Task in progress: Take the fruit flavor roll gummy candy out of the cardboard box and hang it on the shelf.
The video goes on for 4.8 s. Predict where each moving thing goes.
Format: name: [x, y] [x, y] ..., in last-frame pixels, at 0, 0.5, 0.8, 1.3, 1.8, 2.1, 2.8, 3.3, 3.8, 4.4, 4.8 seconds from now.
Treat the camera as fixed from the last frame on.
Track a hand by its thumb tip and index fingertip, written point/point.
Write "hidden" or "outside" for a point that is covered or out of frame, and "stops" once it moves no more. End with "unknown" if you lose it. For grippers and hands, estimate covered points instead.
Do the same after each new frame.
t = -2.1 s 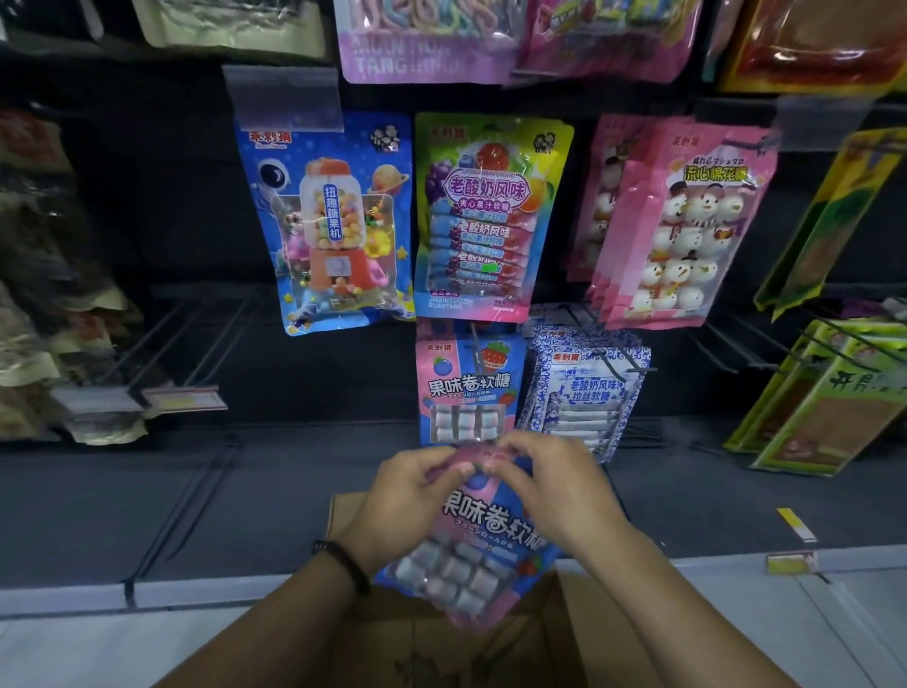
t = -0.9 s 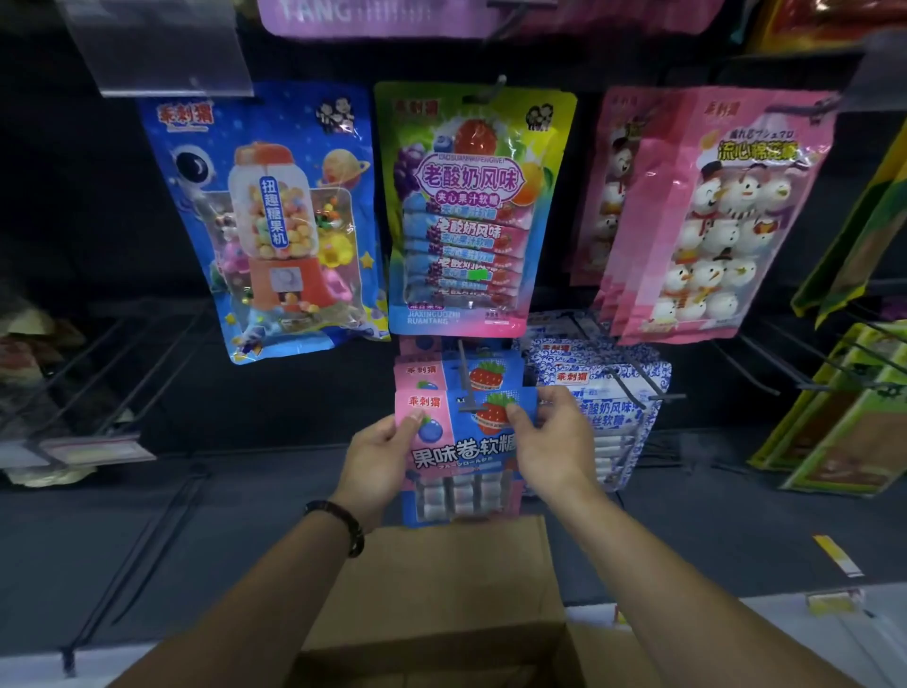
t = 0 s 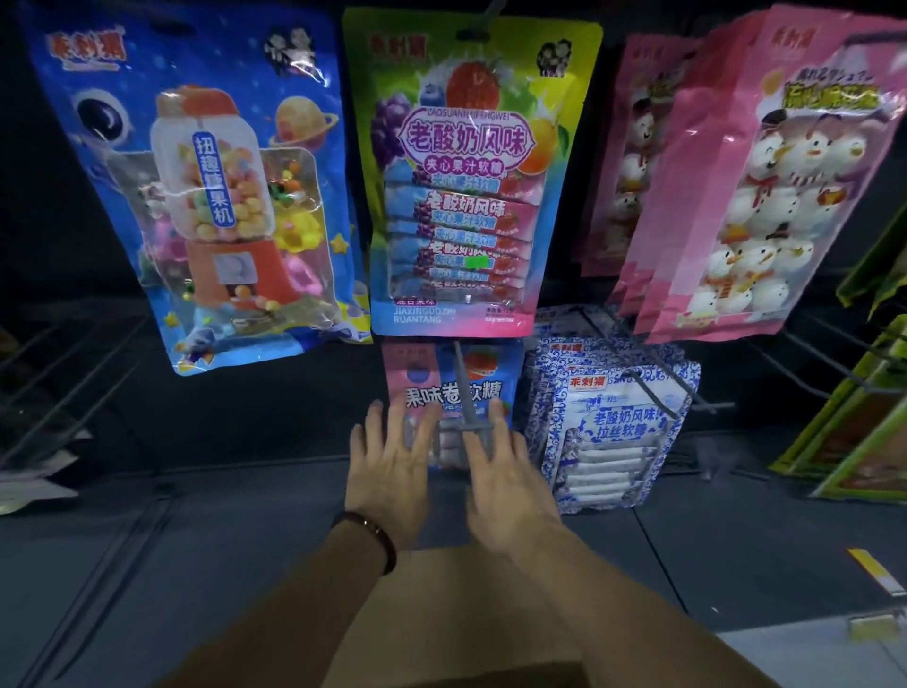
blue and white yogurt candy bags: [609, 428] [609, 428] [611, 429] [589, 393] stops
green and pink yogurt gummy bags: [465, 177] [465, 177] [465, 177] [465, 177] [465, 177] [465, 177] [455, 177] [449, 189] [454, 225] stops
pink snowman marshmallow bags: [765, 184] [765, 184] [765, 184] [765, 184] [765, 184] [765, 184] [708, 175] [699, 176] [681, 224] stops
blue gumball machine candy bag: [210, 192] [210, 192] [210, 192] [210, 192] [210, 192] [210, 192] [210, 192] [210, 192] [228, 201] [280, 203] [265, 204]
left hand: [415, 475]/[426, 398] [435, 457]/[459, 389] [447, 456]/[467, 398] [433, 459]/[446, 421] [485, 576]/[494, 543] [536, 449]/[557, 368] [500, 286]/[522, 157] [500, 274]/[503, 171] [275, 367]/[247, 241] [244, 308]/[241, 182] [171, 308]/[208, 197]
right hand: [478, 492]/[470, 414] [513, 476]/[510, 433] [594, 487]/[617, 426] [566, 419]/[587, 369] [573, 472]/[577, 399] [733, 380]/[725, 333] [657, 236]/[703, 119] [656, 277]/[688, 152] [435, 317]/[390, 205] [364, 297]/[289, 162] [358, 272]/[256, 124]

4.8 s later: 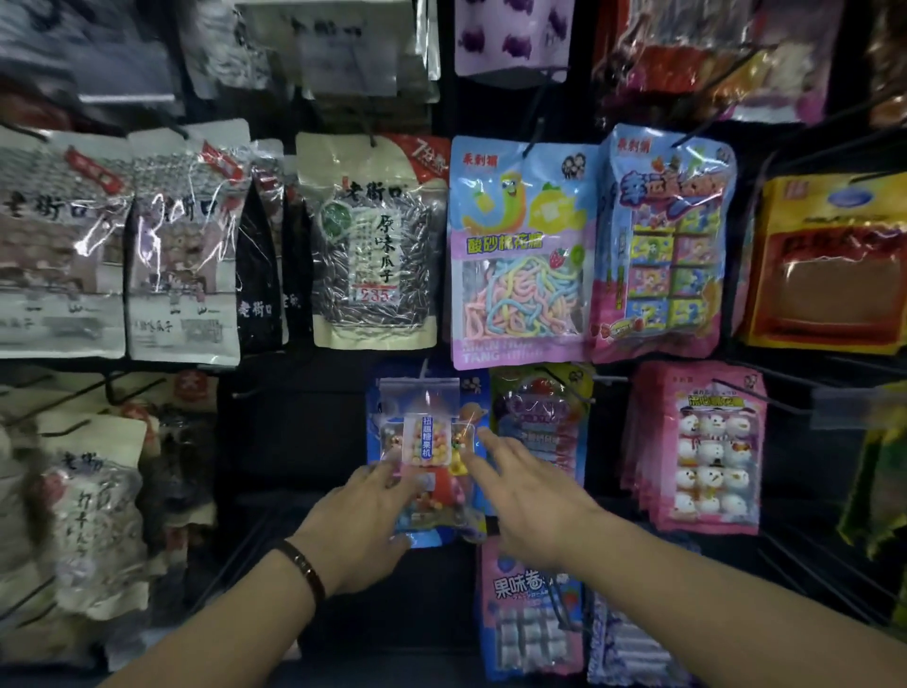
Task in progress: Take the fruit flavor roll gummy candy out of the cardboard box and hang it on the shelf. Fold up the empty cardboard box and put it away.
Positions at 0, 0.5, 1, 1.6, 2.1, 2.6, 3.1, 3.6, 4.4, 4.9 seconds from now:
blue gumball machine candy bag: [428, 451] [420, 499] stops
pastel marshmallow rope bag: [522, 252] [522, 252] [516, 240] [526, 245] [523, 245] [532, 305] hidden hidden hidden hidden
blue and pink lucky box candy bag: [662, 244] [662, 244] [653, 242] [634, 241] [647, 238] [670, 302] hidden hidden hidden hidden
left hand: [416, 534]/[434, 472] [585, 353]/[589, 321] [528, 336]/[548, 247] [536, 330]/[552, 252] [542, 329]/[537, 268] outside outside outside outside outside
right hand: [509, 520]/[465, 443] [630, 288]/[601, 245] [642, 302]/[629, 211] [607, 302]/[596, 231] [642, 307]/[621, 252] outside/[641, 671] outside outside outside outside

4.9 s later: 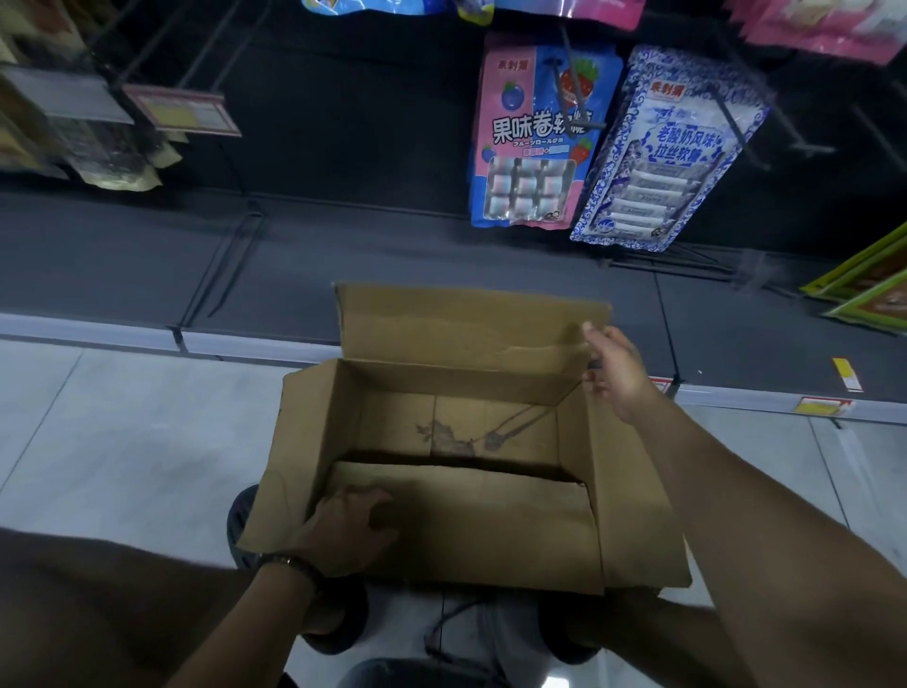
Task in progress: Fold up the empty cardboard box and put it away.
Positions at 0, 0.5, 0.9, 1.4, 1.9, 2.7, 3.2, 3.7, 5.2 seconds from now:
brown cardboard box: [461, 454] [453, 473] [462, 481] [465, 494] [407, 487] [459, 514] [474, 482] [492, 451] hidden
left hand: [395, 526]/[392, 502] [391, 531]/[391, 509] [322, 487]/[299, 486] [345, 502]/[334, 505] [306, 493]/[242, 524] [383, 525]/[385, 526] [361, 403]/[326, 408] [349, 376]/[353, 422] unknown
right hand: [578, 329]/[578, 340] [529, 471]/[542, 452] [665, 492]/[676, 515] [735, 480]/[686, 491] [492, 567]/[504, 504] [522, 513]/[513, 505] [574, 455]/[608, 455] [615, 398]/[596, 443] unknown

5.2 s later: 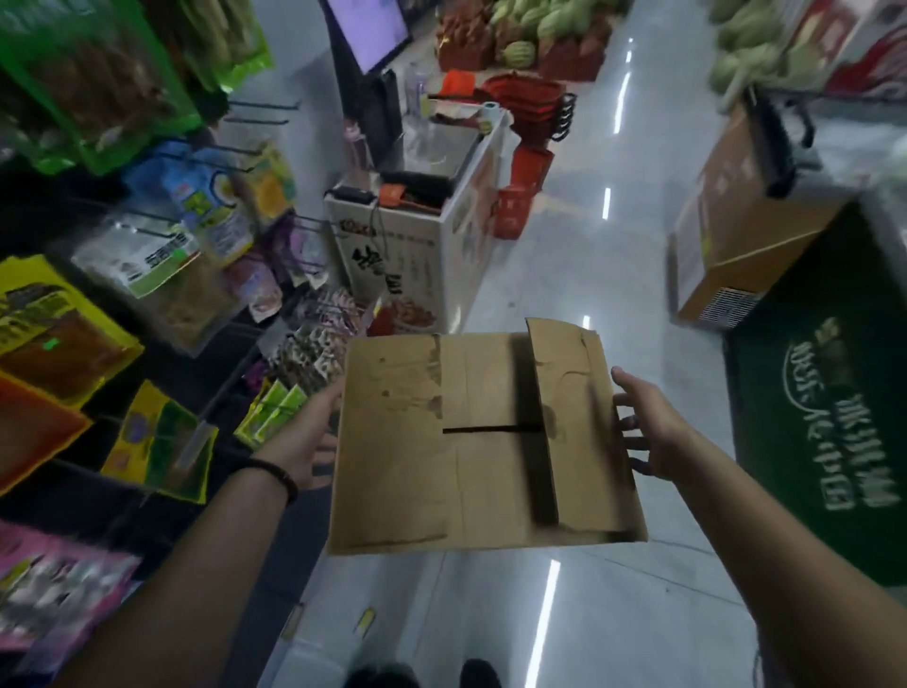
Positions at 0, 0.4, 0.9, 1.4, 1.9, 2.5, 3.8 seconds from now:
brown cardboard box: [485, 437] [509, 316] [564, 195] [575, 109] [596, 62] [606, 20] [535, 38]
left hand: [354, 367]/[354, 409] [412, 253]/[413, 289] [501, 146]/[502, 163] [517, 68]/[518, 83] [547, 27]/[546, 50] [562, 11]/[563, 16] [517, 29]/[515, 43]
right hand: [612, 369]/[607, 400] [619, 264]/[617, 302] [657, 158]/[651, 203] [644, 80]/[638, 115] [654, 35]/[650, 64] outside/[648, 6] [544, 33]/[545, 36]

